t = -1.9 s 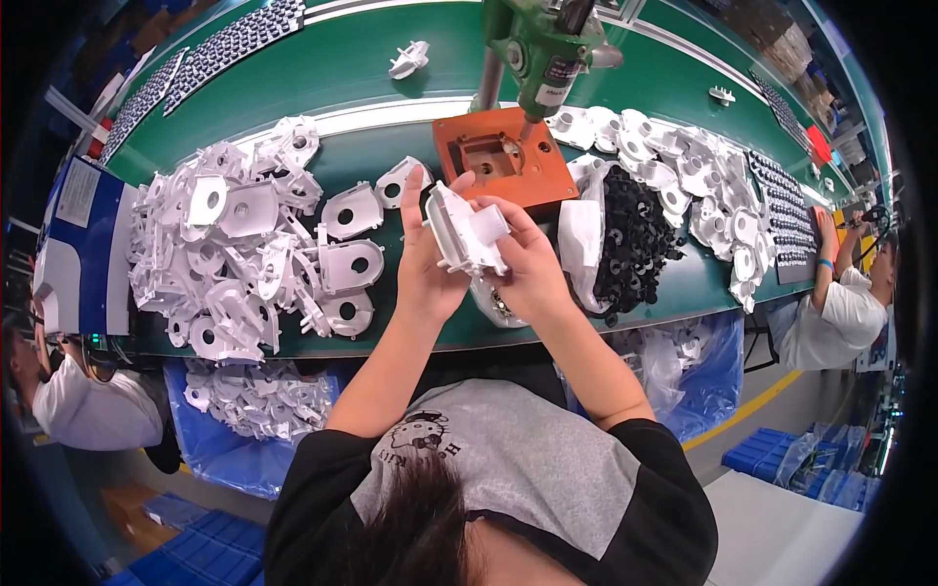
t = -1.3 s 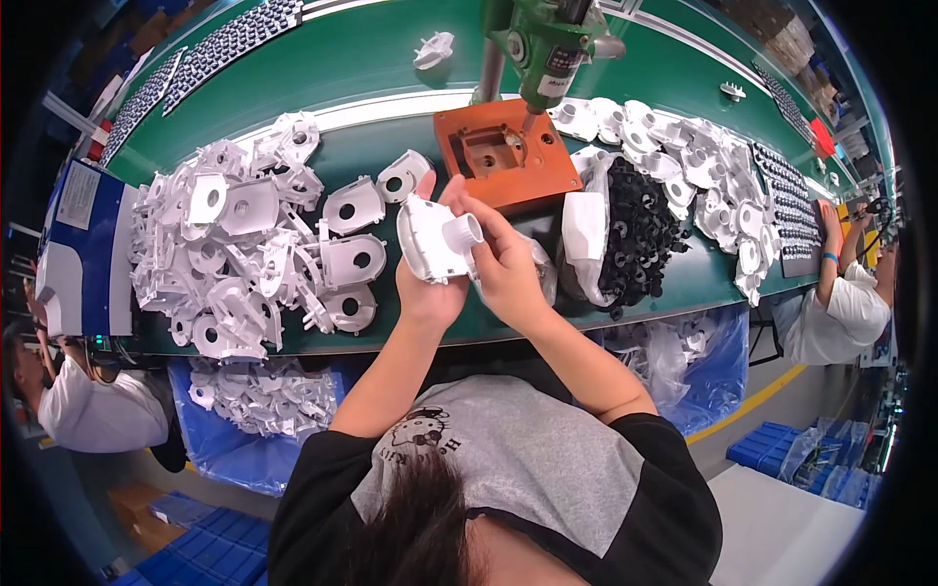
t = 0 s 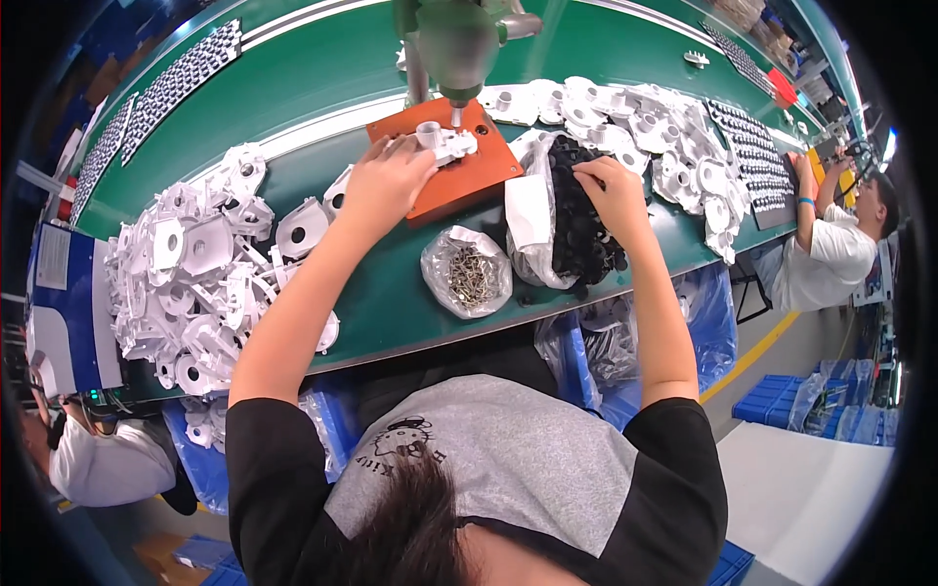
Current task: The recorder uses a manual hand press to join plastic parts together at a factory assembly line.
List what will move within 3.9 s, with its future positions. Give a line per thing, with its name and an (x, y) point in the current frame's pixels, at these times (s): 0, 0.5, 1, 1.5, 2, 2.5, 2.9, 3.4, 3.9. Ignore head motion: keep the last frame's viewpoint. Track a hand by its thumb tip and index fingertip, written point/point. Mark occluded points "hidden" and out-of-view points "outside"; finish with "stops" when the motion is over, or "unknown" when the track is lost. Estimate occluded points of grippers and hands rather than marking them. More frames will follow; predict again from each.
white plastic housing with spout: (440, 145) (405, 150) (393, 155) (394, 156) (407, 154) (438, 152) (421, 152) (404, 153) hidden
right hand: (580, 174)/(579, 166) (479, 125)/(477, 117) (464, 139)/(461, 128) (469, 134)/(476, 133) (471, 148)/(466, 135) (466, 273)/(460, 265) (469, 270)/(463, 262) (470, 133)/(476, 142) (465, 124)/(469, 132)

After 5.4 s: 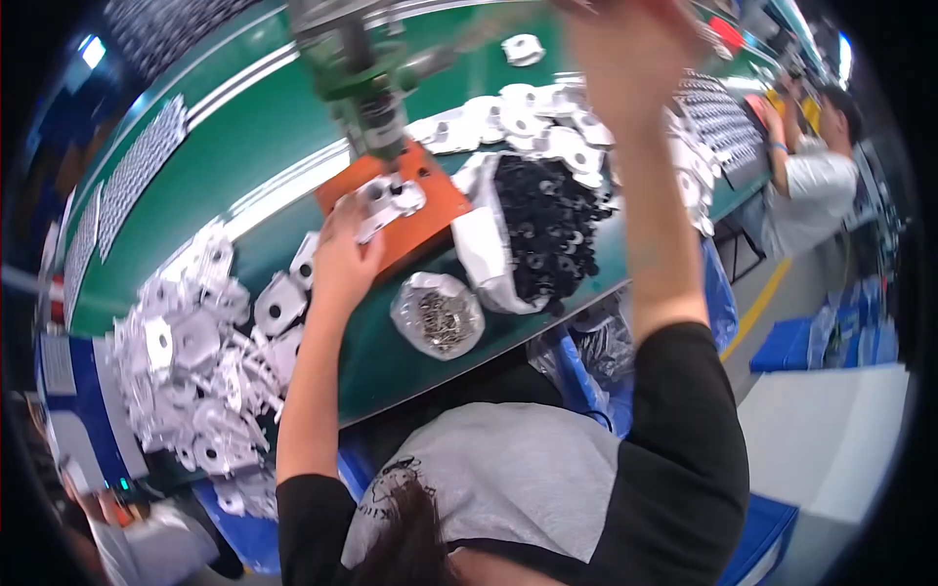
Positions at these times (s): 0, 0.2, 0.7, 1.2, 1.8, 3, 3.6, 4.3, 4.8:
white plastic housing with spout: (384, 202) (416, 194) (237, 184) (298, 160) stops
white plastic housing with spout: hidden hidden hidden hidden (377, 257) (358, 257) (380, 202) (386, 188) (385, 198)
white plastic cover plate with round hole: (278, 303) (278, 303) (278, 303) (265, 282) (334, 273) hidden hidden hidden hidden
metal press lever with red knob: (484, 32) outside hidden hidden hidden hidden hidden hidden hidden
small black plastic ring: hidden hidden hidden hidden hidden hidden (609, 207) (609, 194) (403, 189)
left hand: (374, 231)/(362, 197) (366, 214)/(357, 178) (286, 160)/(270, 150) (272, 275)/(261, 267) (330, 290)/(327, 282) (350, 325)/(301, 303) (376, 224)/(369, 213) (398, 208)/(389, 197) (378, 226)/(381, 215)
right hand: (589, 1)/outside outside (647, 159)/(639, 133) (669, 128)/(689, 121) (414, 254)/(402, 225) (401, 281)/(390, 222) (607, 204)/(611, 197) (620, 184)/(616, 185) (422, 172)/(421, 168)

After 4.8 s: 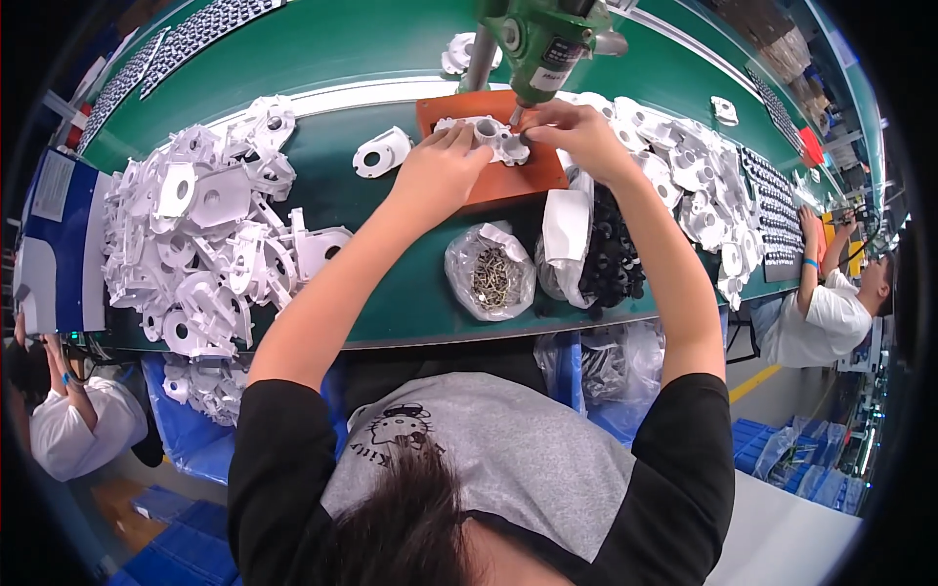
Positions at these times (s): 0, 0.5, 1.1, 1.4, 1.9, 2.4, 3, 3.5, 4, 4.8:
small black plastic ring: (525, 138) (506, 133) stops
small metal pin: hidden hidden hidden hidden (493, 244) (536, 133) (509, 128) stops
left hand: (469, 163)/(477, 153) (482, 169)/(485, 155) (483, 170)/(486, 156) (476, 168)/(480, 154) (481, 168)/(479, 159) (481, 168)/(479, 158) (481, 167)/(484, 155) (480, 168)/(482, 156) (489, 178)/(483, 157) (503, 202)/(492, 158)
right hand: (534, 132)/(531, 129) (512, 130)/(516, 107) (589, 129)/(598, 128) (542, 209)/(548, 200) (510, 244)/(511, 240) (548, 134)/(549, 137) (517, 124)/(518, 113) (526, 138)/(523, 120) (552, 161)/(514, 130) outside

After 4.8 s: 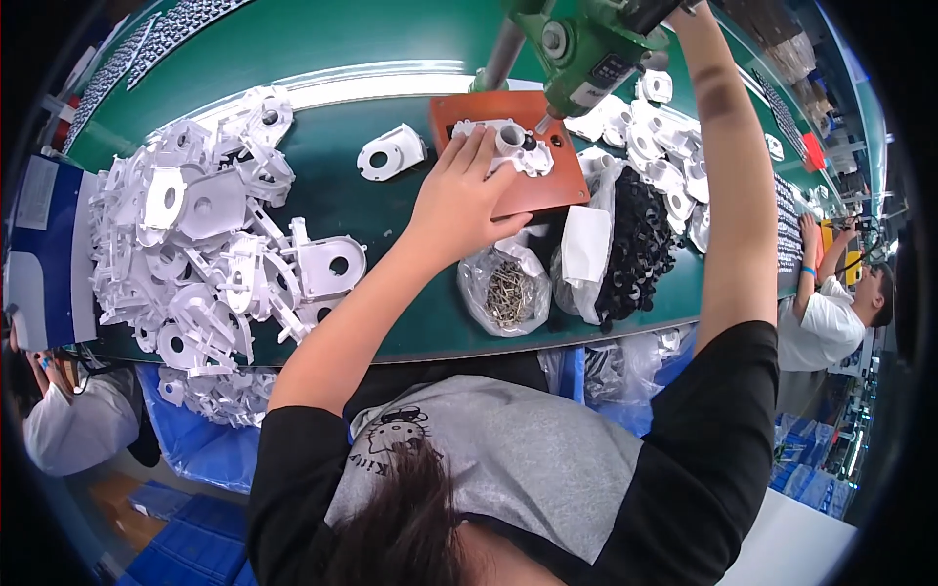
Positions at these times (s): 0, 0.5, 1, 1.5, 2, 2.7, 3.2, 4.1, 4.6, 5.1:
white plastic housing with spout: (510, 146) (498, 146) (502, 142) (433, 69) (486, 150) (538, 325) (543, 322) (610, 294) (591, 298) (578, 304)
white plastic cover plate with round hole: hidden hidden hidden hidden hidden hidden hidden (604, 312) (587, 318) (468, 324)
metal press lever with red knob: hidden (709, 148) (686, 34) (661, 23) stops
small black plastic ring: (529, 144) (529, 144) (529, 144) (525, 131) (519, 109) (559, 299) (563, 294) hidden hidden hidden
small metal pin: (529, 142) (529, 142) (529, 142) hidden hidden (537, 285) (545, 281) hidden hidden hidden
left hand: (518, 212)/(508, 165) (508, 206)/(491, 166) (487, 162)/(478, 121) (422, 56)/(417, 44) (467, 158)/(442, 129) (520, 358)/(541, 259) (525, 356)/(537, 262) (566, 376)/(595, 333) (532, 366)/(571, 345) (473, 335)/(511, 269)
right hand: outside (788, 284)/(740, 270) outside (713, 217)/(707, 201) (665, 274)/(683, 240) (547, 350)/(563, 262) (548, 347)/(575, 262) (623, 321)/(560, 234) (644, 343)/(533, 253) (572, 356)/(537, 277)

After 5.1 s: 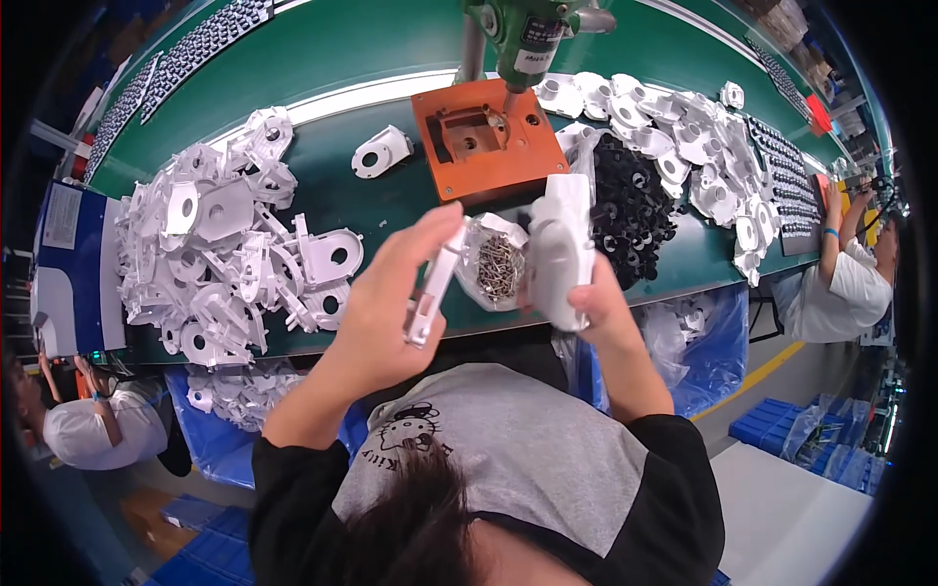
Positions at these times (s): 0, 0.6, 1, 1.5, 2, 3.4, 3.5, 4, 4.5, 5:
white plastic housing with spout: (558, 264) (529, 239) (502, 234) (522, 244) (545, 253) (499, 269) (498, 268) (460, 293) (480, 249) (482, 133)
white plastic cover plate with round hole: (438, 281) (450, 236) (471, 246) (476, 250) (491, 250) hidden hidden hidden hidden hidden
left hand: (448, 295)/(472, 224) (451, 231)/(446, 182) (530, 325)/(463, 183) (524, 307)/(466, 195) (536, 297)/(488, 195) (443, 248)/(438, 215) (441, 262)/(440, 221) (429, 260)/(450, 225) (458, 240)/(451, 211) (462, 113)/(453, 107)
right hand: (552, 313)/(520, 244) (567, 255)/(536, 185) (498, 259)/(515, 184) (503, 253)/(511, 192) (517, 269)/(527, 204) (517, 262)/(501, 234) (522, 266)/(505, 237) (519, 272)/(494, 236) (528, 236)/(515, 217) (642, 180)/(648, 171)

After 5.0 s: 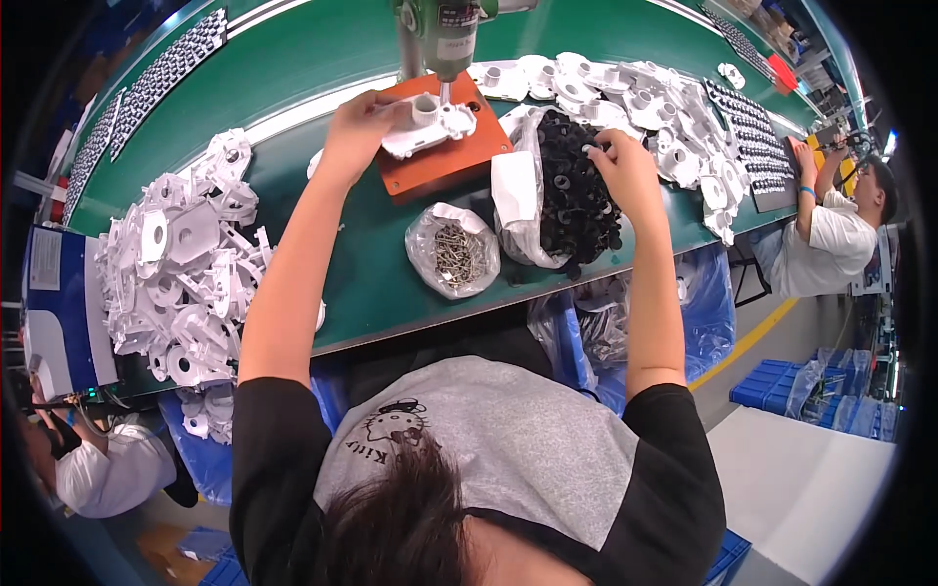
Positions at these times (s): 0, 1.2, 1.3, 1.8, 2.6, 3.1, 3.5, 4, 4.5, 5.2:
white plastic housing with spout: (425, 125) (392, 118) (392, 118) (392, 118) (392, 118) (420, 120) stops
small metal pin: hidden hidden hidden hidden hidden hidden hidden (455, 260) (460, 110) (461, 111)
left hand: (406, 108)/(398, 104) (226, 442)/(314, 19) (256, 409)/outside unknown
right hand: (593, 150)/(599, 141) (530, 74)/(525, 66) (541, 77)/(533, 69) (489, 114)/(484, 105) (462, 113)/(462, 103) (472, 145)/(466, 130) (464, 275)/(464, 265) (467, 254)/(465, 245) (464, 108)/(464, 100) (476, 91)/(470, 88)

